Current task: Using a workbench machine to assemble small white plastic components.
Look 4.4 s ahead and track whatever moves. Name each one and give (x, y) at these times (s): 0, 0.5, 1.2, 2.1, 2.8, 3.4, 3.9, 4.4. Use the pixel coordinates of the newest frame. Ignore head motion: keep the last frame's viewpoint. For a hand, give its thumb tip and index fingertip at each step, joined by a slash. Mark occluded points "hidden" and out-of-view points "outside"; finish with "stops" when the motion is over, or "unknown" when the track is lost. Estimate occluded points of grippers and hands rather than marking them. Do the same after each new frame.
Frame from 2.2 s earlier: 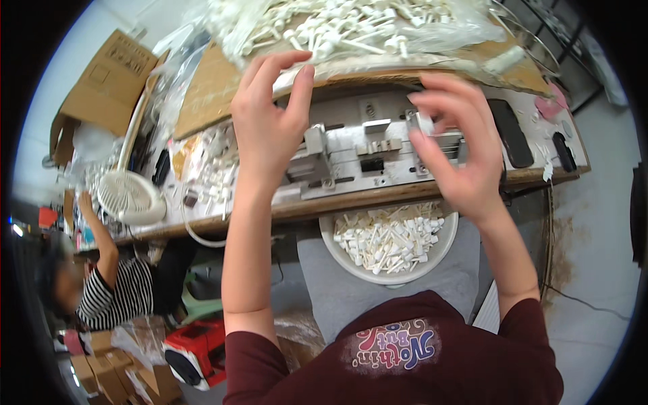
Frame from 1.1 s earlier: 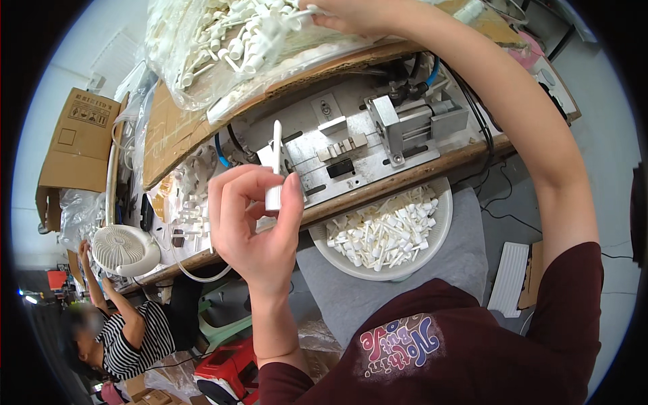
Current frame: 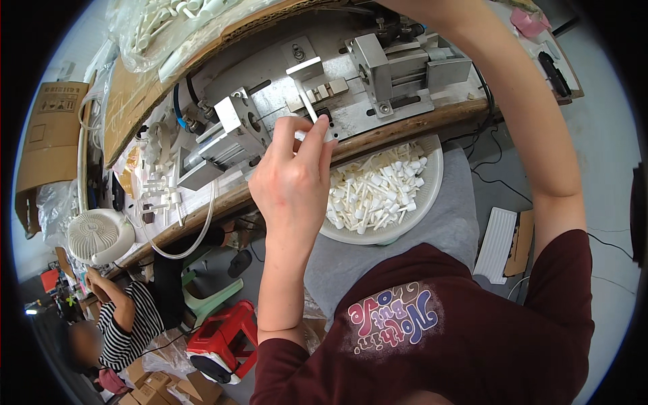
bunch of white plastic stems: hidden (323, 94) (399, 101) (432, 122) (460, 161) (443, 146) (427, 158) (412, 148)
white plastic stem with cap: hidden hidden (303, 130) (295, 97) hidden hidden hidden hidden
white plastic stem with cap: hidden hidden hidden hidden (323, 148) (301, 125) (315, 114) (320, 122)
left hand: (330, 142)/(321, 124) (327, 147)/(317, 123) (319, 161)/(301, 143) (338, 144)/(323, 118) (366, 162)/(341, 139) (325, 157)/(312, 132) (325, 140)/(315, 121) (338, 155)/(331, 135)
right hand: outside (319, 69)/(308, 51) (369, 84)/(361, 69) (421, 102)/(422, 87) (416, 133)/(429, 112) (445, 93)/(429, 105) (423, 106)/(408, 123) (419, 101)/(396, 111)

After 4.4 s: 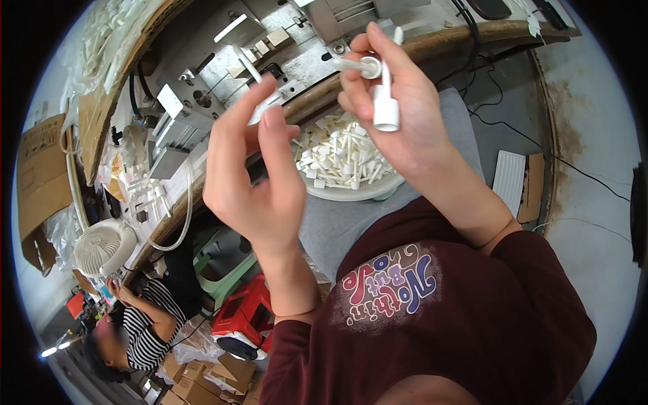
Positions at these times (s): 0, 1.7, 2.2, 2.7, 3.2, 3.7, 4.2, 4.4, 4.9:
white plastic stem with cap: hidden (286, 89) (260, 79) (246, 77) hidden hidden hidden hidden hidden
white plastic stem with cap: hidden (331, 103) (369, 98) (354, 96) (245, 82) (269, 69) (251, 58) (265, 59) hidden
left hand: (286, 109)/(273, 90) (322, 127)/(309, 97) (274, 100)/(266, 84) (329, 144)/(298, 89) (269, 122)/(256, 87) (292, 99)/(276, 80) (288, 105)/(276, 86) (306, 102)/(291, 82) (216, 121)/(196, 65)
right hand: (378, 32)/(351, 47) (321, 105)/(302, 111) (367, 62)/(341, 111) (356, 78)/(335, 85) unknown

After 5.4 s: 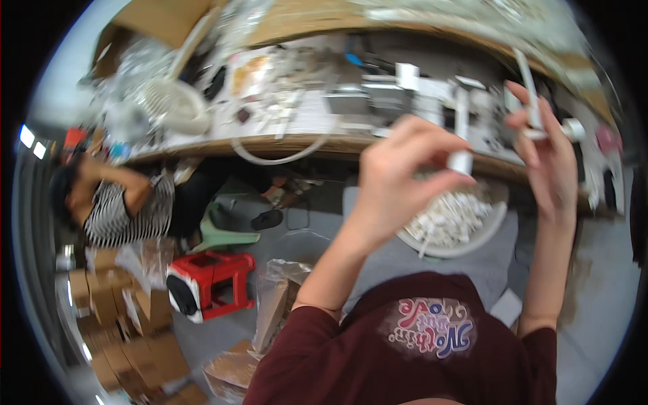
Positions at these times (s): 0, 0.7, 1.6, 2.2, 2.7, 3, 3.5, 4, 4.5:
bunch of white plastic stems: (539, 113) (514, 157) hidden hidden hidden hidden hidden hidden hidden
white plastic stem with cap: (461, 137) (451, 106) hidden hidden hidden hidden hidden hidden hidden
white plastic stem with cap: hidden hidden (452, 110) (467, 108) hidden hidden hidden hidden hidden
white plastic stem with cap: hidden hidden (527, 171) (496, 150) (458, 119) (454, 117) hidden hidden hidden
bunch of white plastic stems: hidden hidden hidden hidden hidden outside (486, 92) (512, 116) (501, 128)
white plastic stem with cap: hidden hidden hidden hidden hidden hidden (469, 115) (455, 118) (459, 110)
left hand: (460, 175)/(463, 145) (451, 144)/(453, 128) (449, 150)/(453, 132) (482, 181)/(493, 139) (451, 148)/(461, 130) (452, 146)/(454, 130) (470, 160)/(465, 111) (445, 150)/(453, 134) (463, 161)/(468, 131)
right hand: (546, 103)/(510, 85) (510, 150)/(495, 149) (497, 159)/(484, 155) (505, 129)/(501, 91) outside (438, 6)/outside (489, 114)/(482, 90) (510, 132)/(507, 109) (499, 151)/(502, 134)

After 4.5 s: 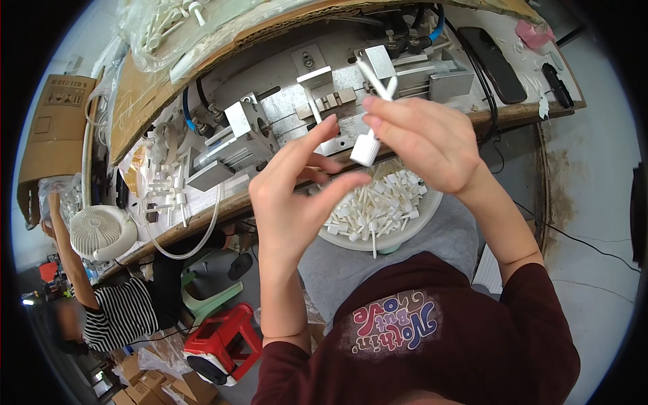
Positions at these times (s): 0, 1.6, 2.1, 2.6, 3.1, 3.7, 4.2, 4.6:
white plastic stem with cap: hidden (315, 108) (327, 140) hidden hidden hidden hidden hidden
left hand: (350, 169)/(338, 133) (376, 227)/(365, 201) (383, 231)/(372, 209) (363, 234)/(364, 214) (358, 227)/(357, 204) (384, 254)/(385, 229) (390, 251)/(399, 234) (377, 255)/(382, 239)
right hand: (387, 137)/(376, 120) (338, 159)/(334, 147) outside unknown

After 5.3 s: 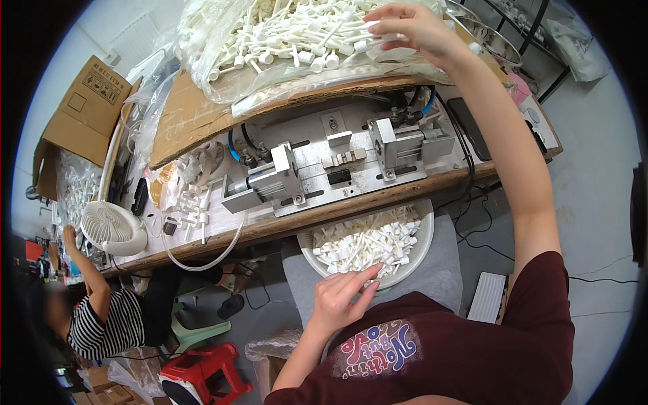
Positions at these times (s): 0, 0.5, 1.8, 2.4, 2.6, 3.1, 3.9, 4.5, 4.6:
bunch of white plastic stems: (373, 28) (373, 50) (289, 219) (330, 225) (345, 243) (299, 227) (283, 223) (278, 220) (273, 222)
white plastic stem with cap: hidden hidden hidden hidden (354, 240) (373, 184) (335, 159) hidden hidden
left hand: (371, 283)/(377, 266) (351, 217)/(371, 191) (293, 212)/(310, 206) (336, 230)/(331, 220) (343, 244)/(344, 227) (318, 223)/(319, 221) (277, 214)/(297, 212) (288, 210)/(306, 212) (280, 210)/(301, 219)
right hand: (374, 29)/(367, 22) (367, 65)/(358, 43) (344, 199)/(344, 186) (342, 205)/(340, 212) (358, 240)/(352, 231) (382, 208)/(378, 185) (350, 194)/(348, 187) (354, 203)/(352, 188) (354, 197)/(349, 185)

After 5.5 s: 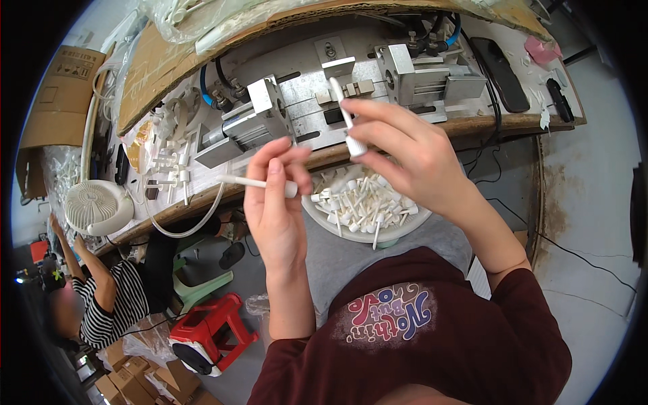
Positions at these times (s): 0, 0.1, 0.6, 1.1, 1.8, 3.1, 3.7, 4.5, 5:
white plastic stem with cap: (347, 119) (345, 111) (335, 93) (345, 120) hidden hidden hidden hidden hidden
white plastic stem with cap: (261, 184) (252, 180) (280, 140) (326, 124) (339, 108) hidden hidden hidden hidden
bunch of white plastic stems: hidden hidden hidden hidden outside (411, 122) (418, 125) hidden hidden
white plastic stem with cap: hidden hidden hidden hidden hidden (342, 120) (337, 107) hidden hidden
left hand: (274, 161)/(283, 137) (275, 166)/(280, 142) (298, 177)/(267, 129) (335, 152)/(328, 125) (349, 141)/(344, 122) (348, 147)/(352, 120) (344, 140)/(341, 120) (344, 147)/(344, 130) (347, 145)/(347, 123)
right hand: (357, 161)/(353, 141) (358, 149)/(354, 130) (350, 143)/(350, 135) outside outside (406, 118)/(387, 122) (413, 123)/(394, 129) (408, 116)/(389, 131) (408, 131)/(390, 122)

